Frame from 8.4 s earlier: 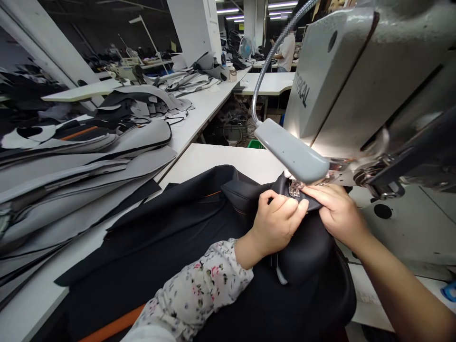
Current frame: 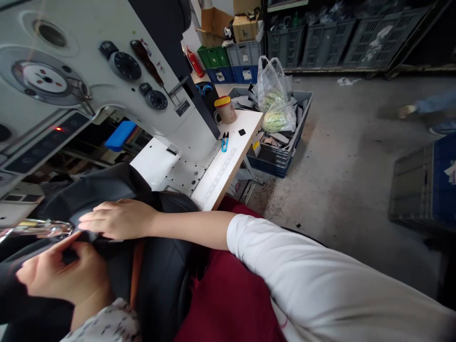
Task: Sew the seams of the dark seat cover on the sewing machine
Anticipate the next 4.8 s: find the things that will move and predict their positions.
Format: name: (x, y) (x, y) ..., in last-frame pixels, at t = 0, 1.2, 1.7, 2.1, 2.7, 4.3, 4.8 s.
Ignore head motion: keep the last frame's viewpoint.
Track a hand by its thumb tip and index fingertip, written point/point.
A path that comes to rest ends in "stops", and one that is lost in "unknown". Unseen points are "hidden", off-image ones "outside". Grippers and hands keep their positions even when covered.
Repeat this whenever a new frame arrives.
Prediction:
dark seat cover with orange stripe: (125, 261) outside outside outside outside outside (123, 305)
right hand: (103, 226)/(83, 227) (113, 217)/(76, 233) (116, 204)/(64, 232) (115, 202)/(60, 229) (113, 202)/(68, 222) (105, 210)/(77, 216) (119, 218)/(134, 217)

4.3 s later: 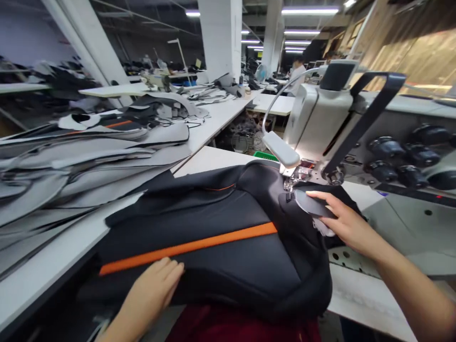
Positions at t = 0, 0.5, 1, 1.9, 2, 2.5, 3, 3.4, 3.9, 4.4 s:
dark seat cover with orange stripe: (217, 237) (233, 244) (235, 222) (271, 205) (274, 203) (272, 201) (269, 194) (276, 208) (279, 212) (279, 215)
left hand: (177, 269)/(184, 271) (180, 293)/(193, 304) (143, 178)/(149, 172) (277, 170)/(281, 176) (275, 172)/(282, 173) (274, 218)/(283, 214) (271, 212)/(278, 209) (274, 211)/(279, 212) (276, 207)/(283, 209) (278, 207)/(286, 207)
right hand: (317, 216)/(305, 197) (314, 230)/(304, 228) (308, 238)/(297, 235) (287, 201)/(298, 215) (294, 199)/(305, 214) (296, 196)/(293, 203) (294, 203)/(292, 208) (308, 203)/(303, 197) stops

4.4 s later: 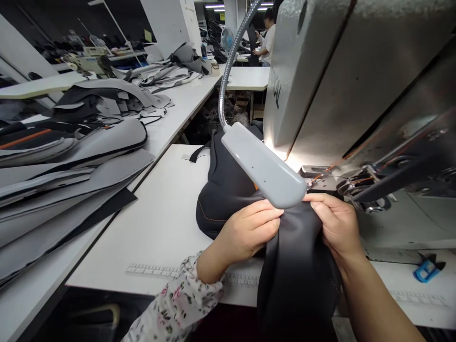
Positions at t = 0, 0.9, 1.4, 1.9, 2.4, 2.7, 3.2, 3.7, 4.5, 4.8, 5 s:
dark seat cover with orange stripe: (274, 233) (273, 231) (272, 229) (270, 229) (268, 225) (271, 223) (267, 221) (259, 211) (273, 227) (269, 221) (273, 220)
blue thread snips: (427, 270) (427, 270) (427, 270) (427, 270) (437, 270) (439, 282) hidden hidden (340, 229) (377, 243) (396, 250)
left hand: (273, 230)/(282, 226) (271, 229)/(281, 228) (270, 217)/(279, 219) (339, 257)/(330, 244) (320, 227)/(310, 215) (325, 227)/(318, 200) (318, 226)/(317, 201) (314, 228)/(311, 217) (318, 236)/(331, 206) (325, 256)/(339, 238) (319, 270)/(315, 268)
right hand: (310, 201)/(303, 198) (309, 202)/(303, 199) (305, 196)/(302, 199) (306, 244)/(294, 222) (408, 278)/(408, 270) (431, 287)/(443, 277) (366, 236)/(350, 209) (301, 200)/(295, 190) (323, 223)/(313, 210) (332, 220)/(321, 213) (384, 253)/(368, 243)

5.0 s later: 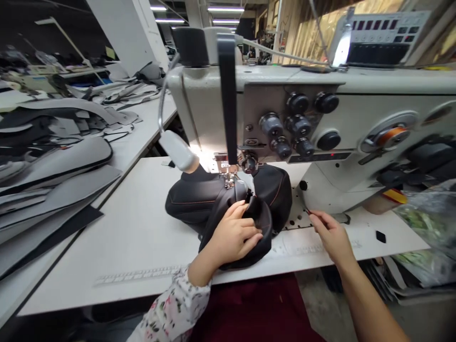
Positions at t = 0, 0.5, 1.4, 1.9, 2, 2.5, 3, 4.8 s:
dark seat cover with orange stripe: (228, 204) (232, 206) (233, 217) (248, 220) (242, 225) (232, 222) (233, 219) hidden
blue thread snips: (324, 213) (356, 221) (354, 224) stops
left hand: (261, 232)/(262, 234) (262, 232)/(260, 232) (189, 218)/(183, 198) (212, 182)/(214, 167) (211, 206)/(215, 187) (213, 220)/(224, 220) (210, 216)/(226, 210) unknown
right hand: (311, 215)/(308, 212) (356, 224)/(358, 213) (264, 208)/(251, 193) (259, 182)/(252, 180) (257, 184)/(250, 179) (252, 211)/(238, 215) (252, 202)/(244, 205) unknown

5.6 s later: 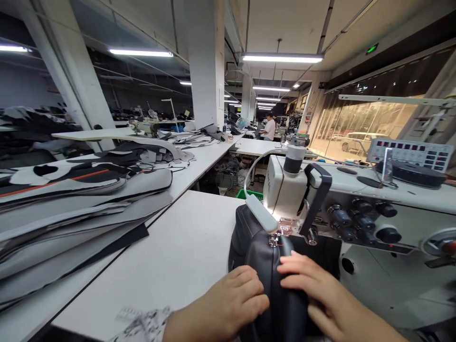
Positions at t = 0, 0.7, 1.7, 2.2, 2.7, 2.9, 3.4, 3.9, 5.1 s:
dark seat cover with orange stripe: (274, 271) (276, 281) (280, 277) (282, 273) (276, 270) (277, 270) (274, 260) (273, 260) (268, 258)
left hand: (261, 307)/(268, 308) (257, 283)/(274, 270) (266, 267)/(273, 265) (265, 263)/(275, 261) (263, 264)/(277, 259) (262, 272)/(274, 269) (271, 297)/(272, 281) (270, 289)/(276, 279) (266, 265)/(266, 269)
right hand: (312, 305)/(280, 289) (296, 274)/(282, 271) (297, 262)/(285, 252) (300, 250)/(292, 249) (312, 287)/(297, 290) (310, 279)/(296, 283) (289, 317)/(281, 283) (270, 305)/(264, 283) (276, 277)/(268, 267)

